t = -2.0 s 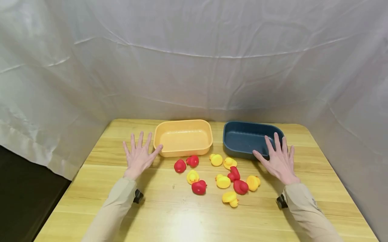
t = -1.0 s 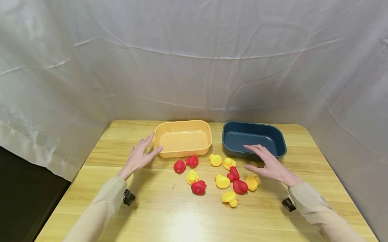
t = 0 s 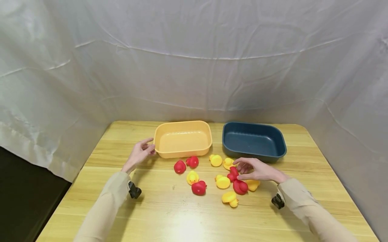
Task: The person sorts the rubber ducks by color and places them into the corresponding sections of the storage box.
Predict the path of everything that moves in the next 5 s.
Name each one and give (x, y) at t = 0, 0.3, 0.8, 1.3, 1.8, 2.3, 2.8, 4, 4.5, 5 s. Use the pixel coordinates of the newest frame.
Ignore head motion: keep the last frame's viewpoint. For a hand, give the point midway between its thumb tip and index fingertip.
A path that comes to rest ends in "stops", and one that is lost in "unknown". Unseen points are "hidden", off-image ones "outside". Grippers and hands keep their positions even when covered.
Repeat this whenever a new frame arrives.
red rubber duck: (233, 174) (233, 174) (233, 173) (234, 171) (233, 164) (225, 152) (217, 142) (167, 150) stops
right hand: (237, 172) (236, 173) (235, 173) (236, 171) (235, 164) (228, 151) (219, 142) (217, 137) (226, 153) (237, 173)

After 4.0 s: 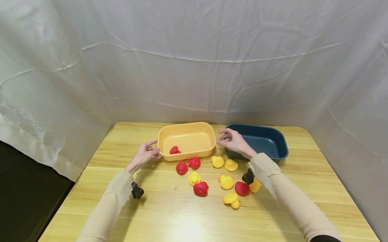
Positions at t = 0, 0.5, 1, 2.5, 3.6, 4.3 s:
red rubber duck: (242, 189) (242, 189) (242, 189) (242, 189) (240, 179) (233, 161)
right hand: (219, 138) (228, 155) (239, 175) (244, 187) (241, 177) (234, 160)

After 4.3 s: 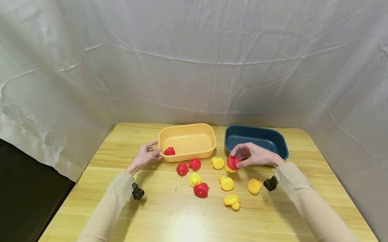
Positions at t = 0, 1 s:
red rubber duck: (233, 163) (218, 145)
right hand: (234, 161) (219, 144)

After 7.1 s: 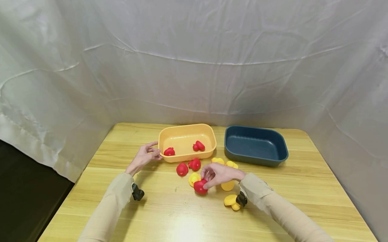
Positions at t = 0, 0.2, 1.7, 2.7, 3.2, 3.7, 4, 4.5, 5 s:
red rubber duck: (201, 187) (200, 184) (196, 157) (191, 145) (188, 144) (178, 144) stops
right hand: (205, 184) (205, 181) (200, 156) (195, 145) (192, 144) (193, 143) (195, 144) (196, 153) (199, 164)

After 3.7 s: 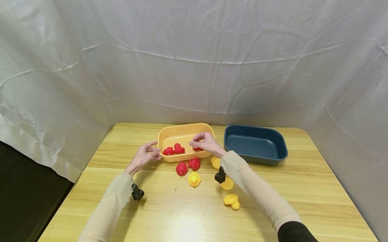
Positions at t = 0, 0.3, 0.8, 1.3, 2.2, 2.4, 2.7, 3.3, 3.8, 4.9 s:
red rubber duck: (195, 164) (195, 164) (195, 164) (195, 164) (195, 166) (196, 168) (196, 168) (197, 171) (199, 173) (200, 172)
right hand: (193, 142) (194, 143) (196, 152) (198, 164) (197, 167) (197, 167) (197, 168) (197, 171) (199, 171) (200, 168)

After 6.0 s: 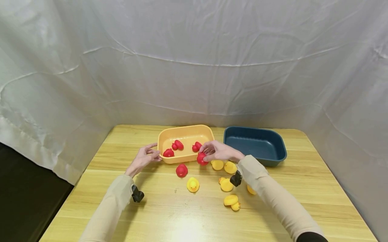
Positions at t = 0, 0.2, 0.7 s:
red rubber duck: (202, 159) (204, 154) (205, 144)
right hand: (203, 157) (204, 151) (205, 142)

